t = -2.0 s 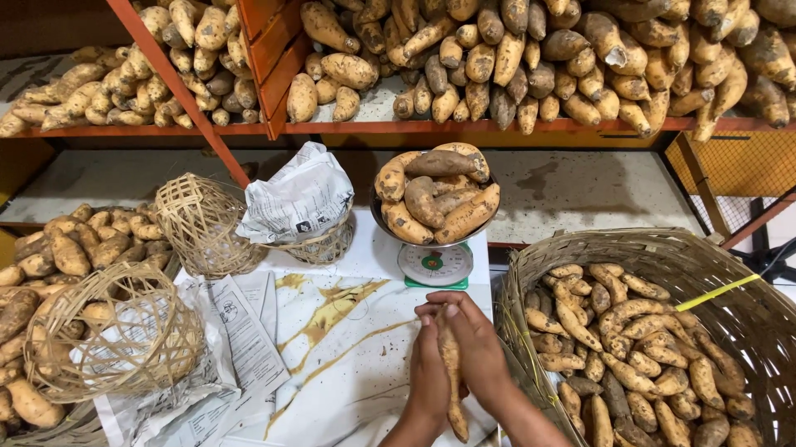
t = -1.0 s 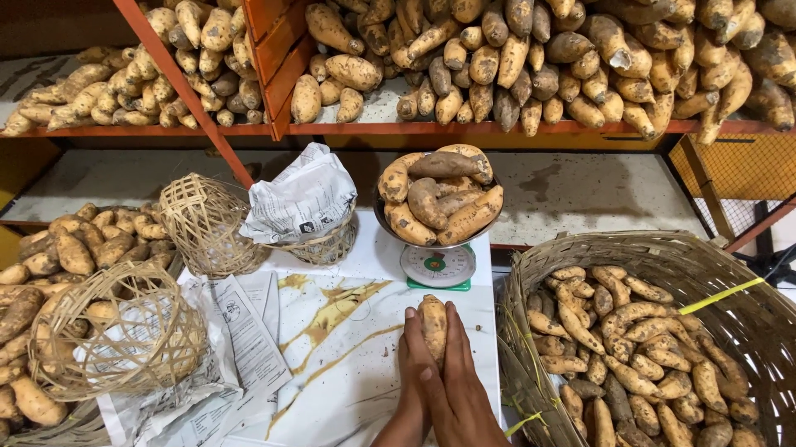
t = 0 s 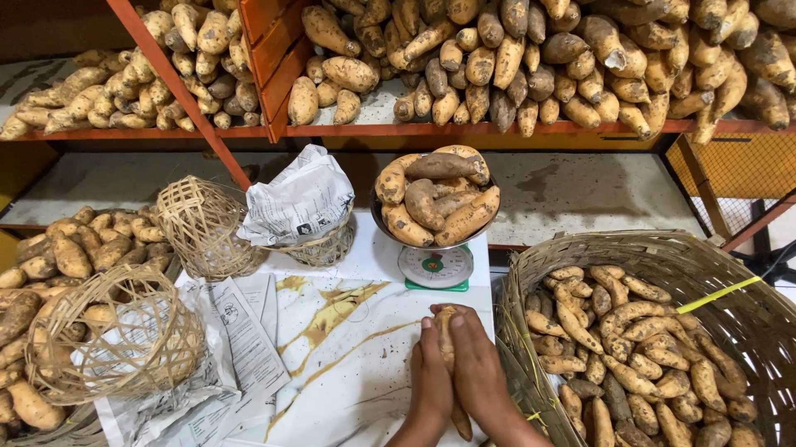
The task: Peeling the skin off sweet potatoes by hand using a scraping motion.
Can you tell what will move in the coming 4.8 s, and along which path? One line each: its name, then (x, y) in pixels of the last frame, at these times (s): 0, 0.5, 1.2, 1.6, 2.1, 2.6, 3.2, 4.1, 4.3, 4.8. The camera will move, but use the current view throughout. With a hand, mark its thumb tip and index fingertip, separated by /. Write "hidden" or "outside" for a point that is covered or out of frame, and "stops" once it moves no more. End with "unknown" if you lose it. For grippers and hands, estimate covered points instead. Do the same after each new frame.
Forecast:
long tapered tan sweet potato: (450, 363) (458, 365) (447, 357) (461, 369) (436, 350) (460, 362) (462, 346) (456, 345) (456, 347) (451, 333)
left hand: (428, 320)/(467, 335) (434, 325)/(468, 339) (426, 320)/(452, 317) (438, 324)/(460, 313) (414, 313)/(445, 319) (442, 327)/(462, 329) (468, 343)/(451, 311) (474, 353)/(445, 312) (476, 357)/(445, 310) (438, 322)/(448, 325)
right hand: (441, 330)/(446, 294) (468, 304)/(428, 306) (450, 321)/(434, 314) (456, 304)/(449, 320) (435, 347)/(422, 307) (467, 301)/(441, 313) (485, 305)/(448, 312) (465, 317)/(450, 317) (462, 313)/(453, 318) (450, 321)/(441, 291)

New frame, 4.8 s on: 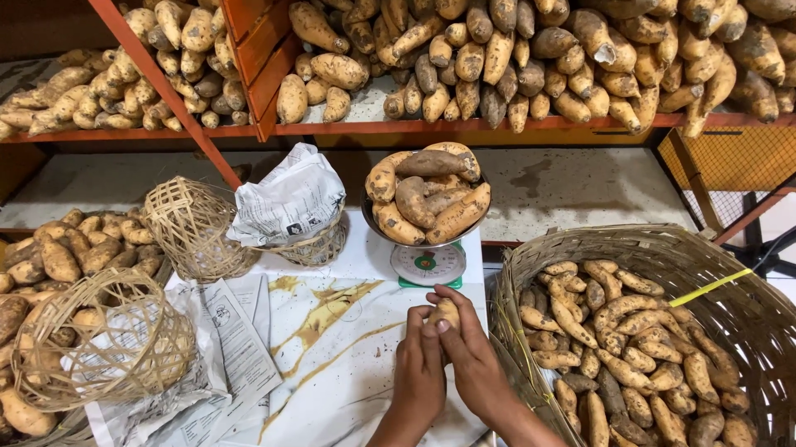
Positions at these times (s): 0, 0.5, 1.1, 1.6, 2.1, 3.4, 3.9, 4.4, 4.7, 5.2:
long tapered tan sweet potato: (444, 332) (446, 342) (443, 353) (439, 352) (433, 351) (441, 358) (438, 358) (448, 366) (437, 359) (440, 358)
left hand: (431, 321)/(441, 323) (417, 317)/(448, 316) (408, 309)/(448, 331) (415, 307)/(439, 298) (412, 305)/(440, 309) (410, 312)/(442, 312) (414, 305)/(454, 308) (427, 311)/(460, 338) (408, 305)/(448, 315) (417, 307)/(457, 324)
right hand: (442, 320)/(433, 290) (434, 329)/(435, 290) (418, 327)/(428, 302) (458, 297)/(436, 305) (431, 323)/(428, 282) (422, 327)/(432, 300) (419, 326)/(429, 283) (456, 304)/(433, 313) (421, 329)/(424, 297) (428, 324)/(424, 297)

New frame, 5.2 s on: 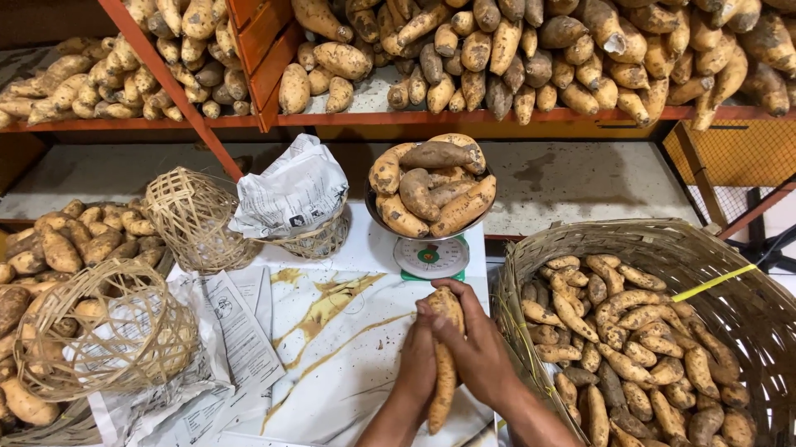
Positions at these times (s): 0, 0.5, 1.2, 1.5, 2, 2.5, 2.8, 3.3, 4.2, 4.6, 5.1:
long tapered tan sweet potato: (445, 351) (444, 349) (435, 349) (455, 369) (457, 359) (459, 346) (467, 349) (463, 345) (416, 318) (420, 305) (431, 316)
left hand: (422, 300)/(462, 317) (433, 298)/(463, 310) (416, 302)/(442, 313) (437, 308)/(454, 299) (475, 331)/(469, 304) (434, 305)/(478, 360) (443, 314)/(484, 370) (467, 320)/(471, 369) (396, 287)/(419, 302) (425, 295)/(429, 280) (443, 301)/(434, 293)
right hand: (434, 318)/(430, 290) (450, 309)/(438, 273) (424, 349)/(435, 294) (456, 300)/(435, 276) (467, 297)/(443, 309) (461, 303)/(445, 283) (485, 282)/(451, 295) (471, 287)/(461, 286) (423, 339)/(419, 308) (432, 334)/(433, 295) (466, 306)/(435, 311)

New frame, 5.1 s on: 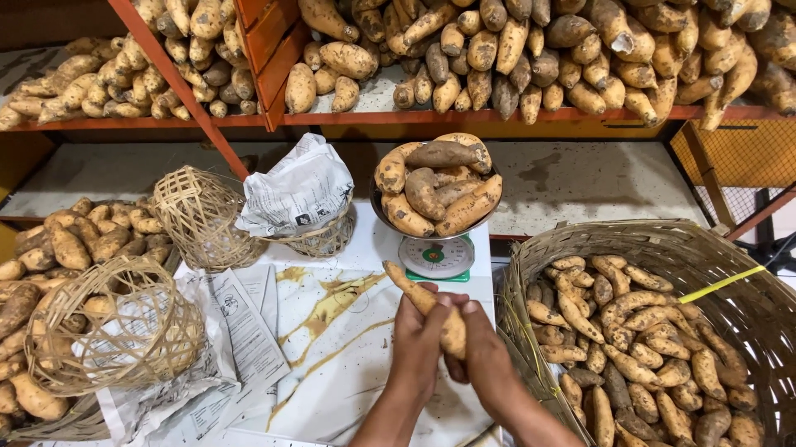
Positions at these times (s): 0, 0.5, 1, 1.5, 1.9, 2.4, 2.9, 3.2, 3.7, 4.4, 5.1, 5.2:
long tapered tan sweet potato: (434, 314) (428, 314) (425, 317) (415, 303) (430, 310) (459, 330) (464, 333) (453, 316) (459, 320) (455, 316) (459, 332) (463, 336)
left hand: (447, 299)/(437, 291) (409, 292)/(431, 284) (412, 294)/(421, 281) (405, 303)/(414, 282) (417, 309)/(433, 311) (437, 323)/(449, 312) (434, 307)/(452, 313) (436, 311)/(429, 313) (427, 307)/(434, 309) (432, 307)/(434, 305) (422, 306)/(452, 298) (429, 310)/(460, 304)
right hand: (469, 304)/(438, 309) (429, 334)/(437, 305) (425, 343)/(429, 299) (432, 351)/(423, 298) (439, 336)/(439, 283) (469, 292)/(425, 318) (473, 294)/(458, 318) (450, 314)/(431, 317) (448, 317)/(438, 323) (449, 316)/(438, 306) (459, 306)/(440, 319) (477, 297)/(448, 325)

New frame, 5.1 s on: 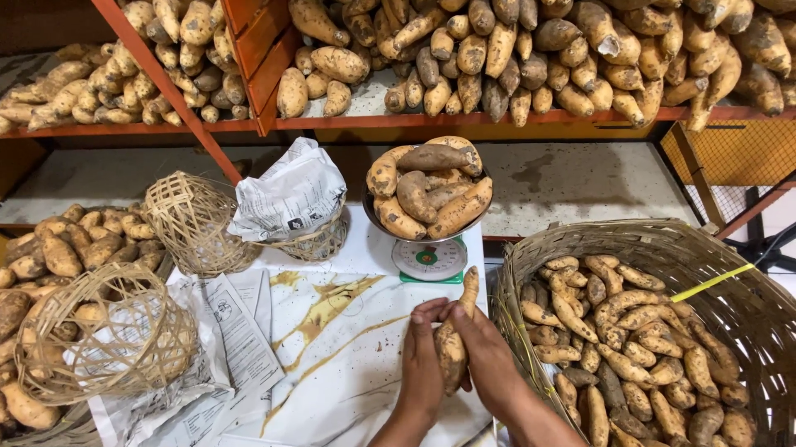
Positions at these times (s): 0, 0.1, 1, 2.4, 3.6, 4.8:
long tapered tan sweet potato: (454, 337) (458, 340) (447, 332) (457, 336) (443, 346) (445, 354)
left hand: (416, 311)/(447, 302) (424, 314)/(455, 308) (432, 314)/(454, 311) (439, 322)/(460, 312) (420, 311)/(462, 324) (434, 313)/(454, 311)
right hand: (453, 310)/(435, 324) (471, 301)/(443, 330) (453, 306)/(434, 303) (451, 307)/(448, 280) (433, 326)/(439, 269) (440, 321)/(435, 275)

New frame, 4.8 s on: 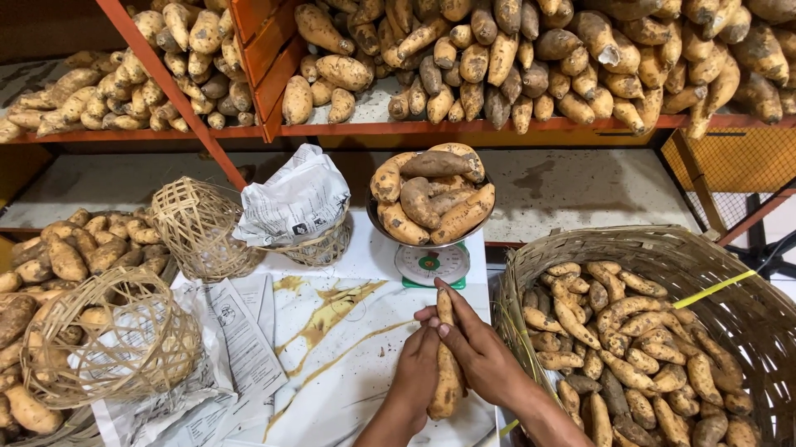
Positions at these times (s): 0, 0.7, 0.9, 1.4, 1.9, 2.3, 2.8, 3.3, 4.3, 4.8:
long tapered tan sweet potato: (446, 358) (445, 363) (456, 372) (462, 359) (461, 356) (455, 351) (453, 339) (451, 337) (452, 344) (452, 360)
left hand: (436, 317)/(456, 315) (431, 314)/(460, 324) (449, 322)/(473, 369) (462, 324)/(474, 374) (461, 332)/(465, 386) (454, 326)/(462, 362) (452, 328)/(460, 353) (450, 327)/(458, 349) (458, 338)/(457, 357) (452, 324)/(463, 335)
right hand: (442, 325)/(437, 279) (443, 320)/(435, 293) (456, 303)/(450, 317) (462, 301)/(452, 321) (461, 307)/(445, 332) (457, 313)/(435, 294) (455, 314)/(434, 303) (451, 315)/(433, 291) (463, 305)/(435, 313) (451, 311)/(443, 273)

